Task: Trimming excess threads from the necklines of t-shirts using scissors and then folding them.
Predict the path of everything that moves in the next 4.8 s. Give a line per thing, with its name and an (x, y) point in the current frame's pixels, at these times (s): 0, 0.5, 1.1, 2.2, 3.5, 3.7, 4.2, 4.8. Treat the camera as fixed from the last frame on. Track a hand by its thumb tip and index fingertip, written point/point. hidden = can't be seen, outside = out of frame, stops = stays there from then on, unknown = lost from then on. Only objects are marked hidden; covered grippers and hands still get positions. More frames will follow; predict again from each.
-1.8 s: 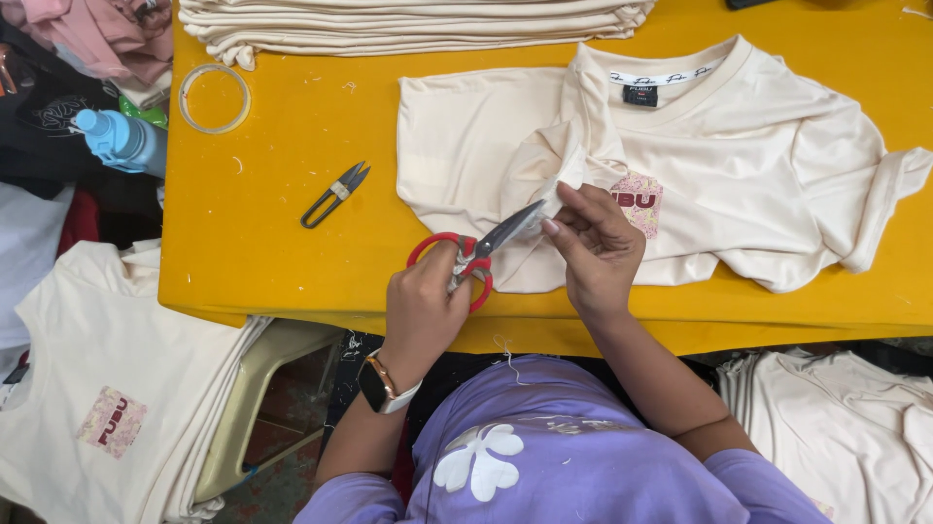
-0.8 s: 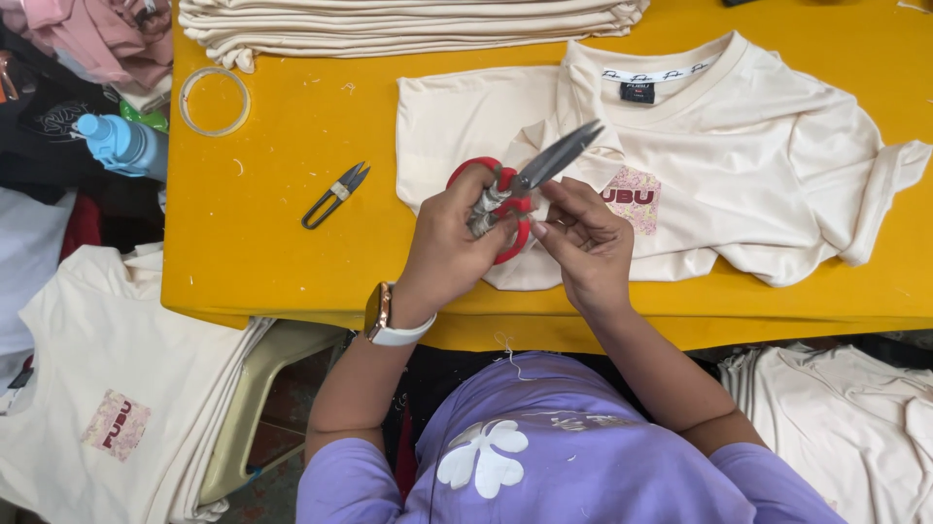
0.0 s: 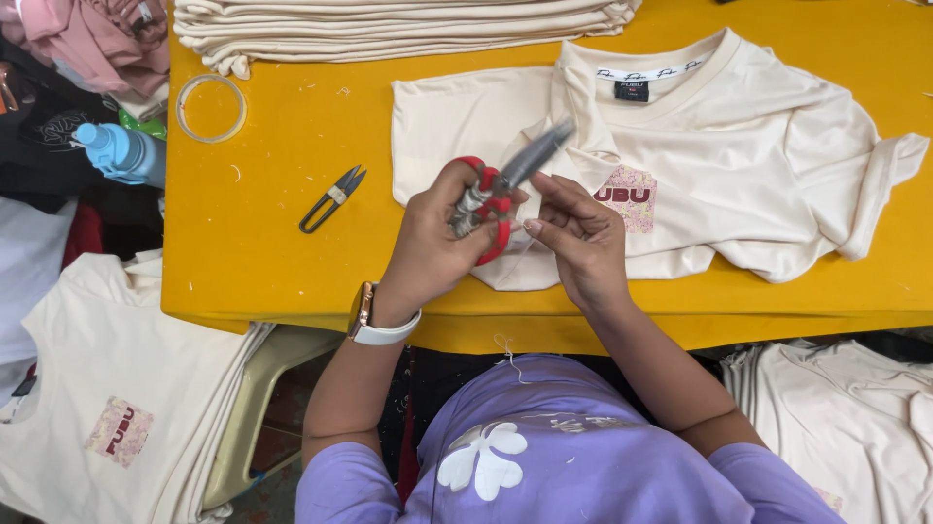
red-handled scissors: (497, 185) (448, 221) (460, 244) (493, 261) (504, 263) (504, 259) (506, 259) (480, 226)
left hand: (509, 225)/(497, 192) (434, 248)/(429, 216) (429, 265)/(437, 236) (477, 304)/(477, 255) (486, 305)/(490, 264) (490, 303)/(492, 262) (494, 303)/(500, 263) (527, 253)/(492, 227)
right hand: (527, 228)/(540, 180) (535, 222)/(546, 172) (536, 221)/(551, 174) (541, 228)/(574, 171) (546, 228)/(577, 175) (541, 230)/(571, 177) (544, 231)/(571, 182) (533, 243)/(559, 176)

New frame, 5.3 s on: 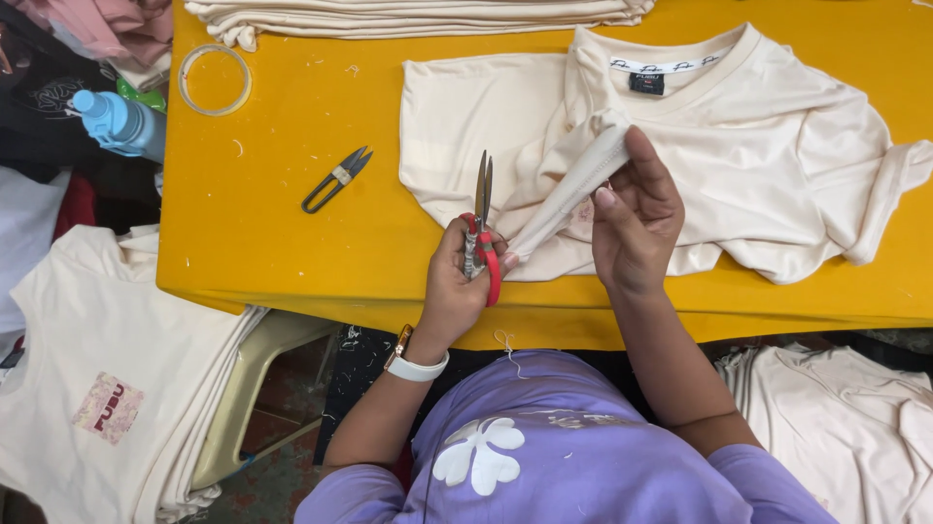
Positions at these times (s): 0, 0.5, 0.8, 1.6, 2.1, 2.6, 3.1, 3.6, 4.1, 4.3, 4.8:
red-handled scissors: (481, 233) (490, 229) (494, 250) (520, 263) (528, 259) (529, 258) (528, 261) (533, 258) (538, 252) (535, 255) (541, 251)
left hand: (517, 257)/(495, 238) (520, 252)/(502, 231) (499, 283)/(488, 248) (502, 304)/(507, 266) (508, 302)/(513, 262) (510, 298)/(515, 263) (509, 299)/(517, 265) (514, 300)/(521, 266) (519, 294)/(525, 254) (515, 296)/(521, 259) (522, 297)/(529, 261)
right hand: (601, 197)/(633, 136) (541, 215)/(550, 183) (551, 223)/(576, 166) (576, 226)/(610, 175) (571, 228)/(611, 173) (573, 223)/(608, 173) (577, 222)/(605, 179) (581, 221)/(603, 184) (572, 221)/(602, 171) (589, 212)/(603, 183) (581, 218)/(608, 166)

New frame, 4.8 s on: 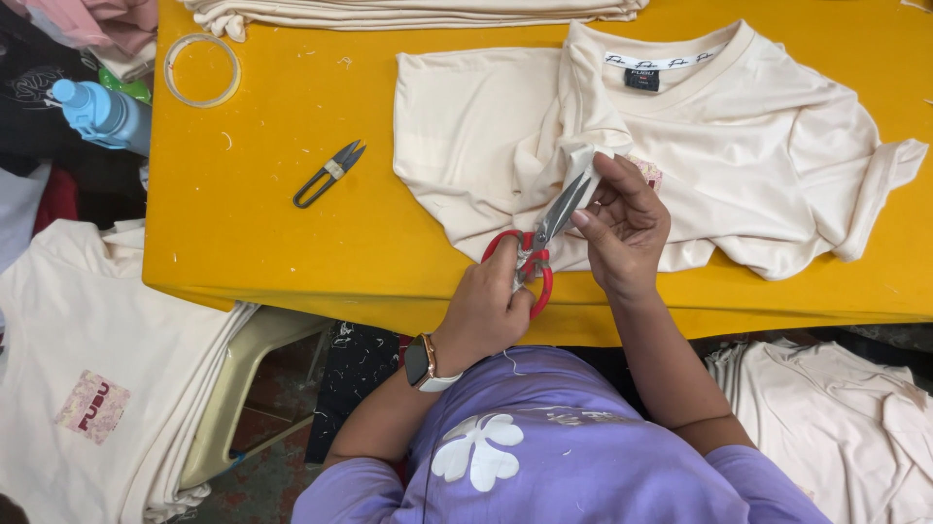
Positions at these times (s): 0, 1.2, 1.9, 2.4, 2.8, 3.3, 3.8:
red-handled scissors: (536, 246) (499, 212) (527, 237) (529, 252) (542, 243) (544, 248) (552, 243)
left hand: (517, 292)/(524, 256) (536, 239)/(510, 220) (543, 266)/(532, 242) (515, 287)/(513, 255) (521, 278)/(526, 245) (519, 285)/(529, 255) (530, 283)/(539, 254)
right hand: (576, 213)/(604, 160) (630, 202)/(679, 116) (589, 195)/(638, 128) (592, 211)/(626, 151) (587, 217)/(629, 157) (601, 208)/(630, 165) (599, 211)/(634, 163)

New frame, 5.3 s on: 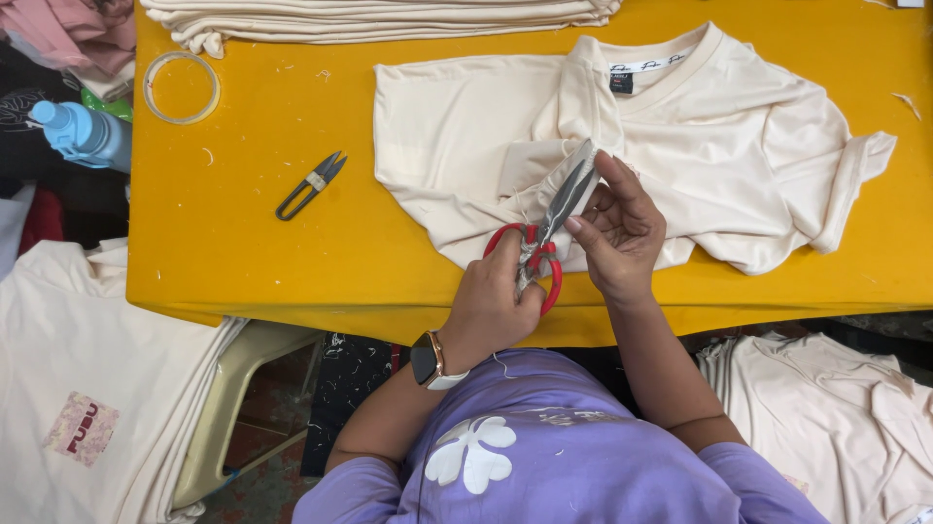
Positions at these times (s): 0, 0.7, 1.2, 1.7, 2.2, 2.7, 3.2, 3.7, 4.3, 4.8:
red-handled scissors: (541, 239) (383, 177) (307, 210) stops
cream FUBU t-shirt: (644, 157) (644, 154) (634, 166) (653, 129) (581, 313) (553, 302) (532, 311) (550, 354) (597, 139) (596, 134)
left hand: (527, 286)/(531, 245) (405, 211)/(380, 185) (496, 247)/(491, 204) (406, 52)/(405, 38) (287, 204)/(281, 132) (264, 333)/(250, 292) unknown
right hand: (567, 219)/(604, 158) (580, 220)/(615, 150) (811, 186)/(811, 208) outside unknown

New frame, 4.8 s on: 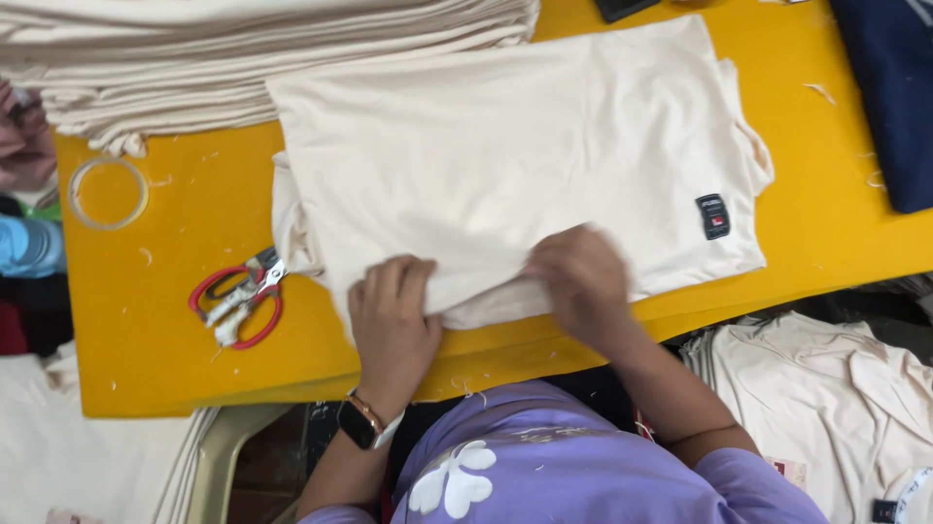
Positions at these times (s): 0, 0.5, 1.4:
cream FUBU t-shirt: (518, 175) (520, 188) (527, 199)
left hand: (420, 307)/(432, 273) (454, 326)/(454, 295) (492, 329)/(465, 275)
right hand: (543, 269)/(532, 273) (610, 232)/(605, 237) (530, 298)/(527, 282)

